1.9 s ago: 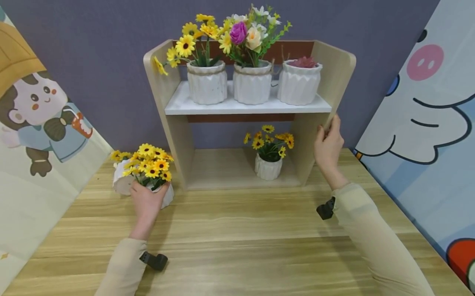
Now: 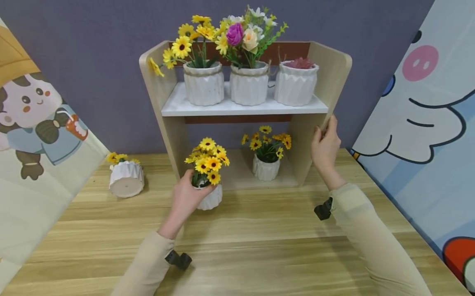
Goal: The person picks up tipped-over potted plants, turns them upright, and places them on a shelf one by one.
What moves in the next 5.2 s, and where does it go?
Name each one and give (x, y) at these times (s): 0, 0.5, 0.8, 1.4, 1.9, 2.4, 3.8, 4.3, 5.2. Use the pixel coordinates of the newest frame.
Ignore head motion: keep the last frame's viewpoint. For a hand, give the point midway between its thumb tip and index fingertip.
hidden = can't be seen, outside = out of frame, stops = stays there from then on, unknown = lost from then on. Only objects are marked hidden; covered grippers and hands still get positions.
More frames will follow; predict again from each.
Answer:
white pot of yellow daisies: (208, 178) (220, 170) (225, 167) (231, 161) (237, 159) (241, 157) stops
left hand: (208, 179) (220, 171) (225, 168) (229, 162) (236, 159) (241, 157) (231, 169) (209, 171) (164, 175)

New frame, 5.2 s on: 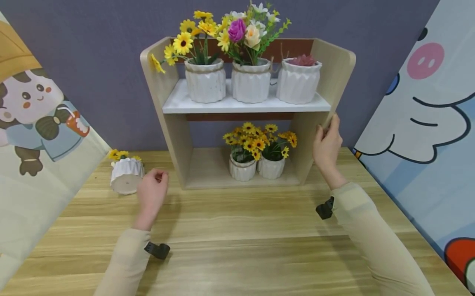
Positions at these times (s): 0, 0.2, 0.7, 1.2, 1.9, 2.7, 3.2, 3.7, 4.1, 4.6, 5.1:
left hand: (165, 173) (151, 170) (132, 165) (130, 164) (133, 164) (129, 169) (130, 175) (125, 179) (126, 171) (124, 166) (129, 171)

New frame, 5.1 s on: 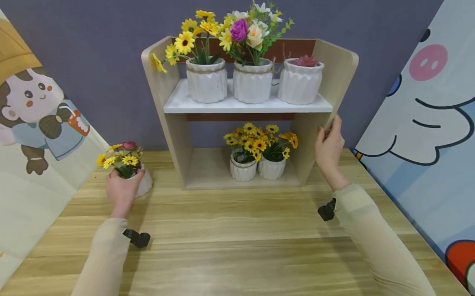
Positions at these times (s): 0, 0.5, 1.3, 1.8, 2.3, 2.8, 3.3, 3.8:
white pot of yellow and pink flowers: (131, 173) (138, 177) (161, 193) (182, 198) (204, 187) (208, 172) (210, 165) (210, 162)
left hand: (129, 171) (136, 173) (160, 192) (181, 195) (203, 184) (209, 171) (210, 160) (208, 158)

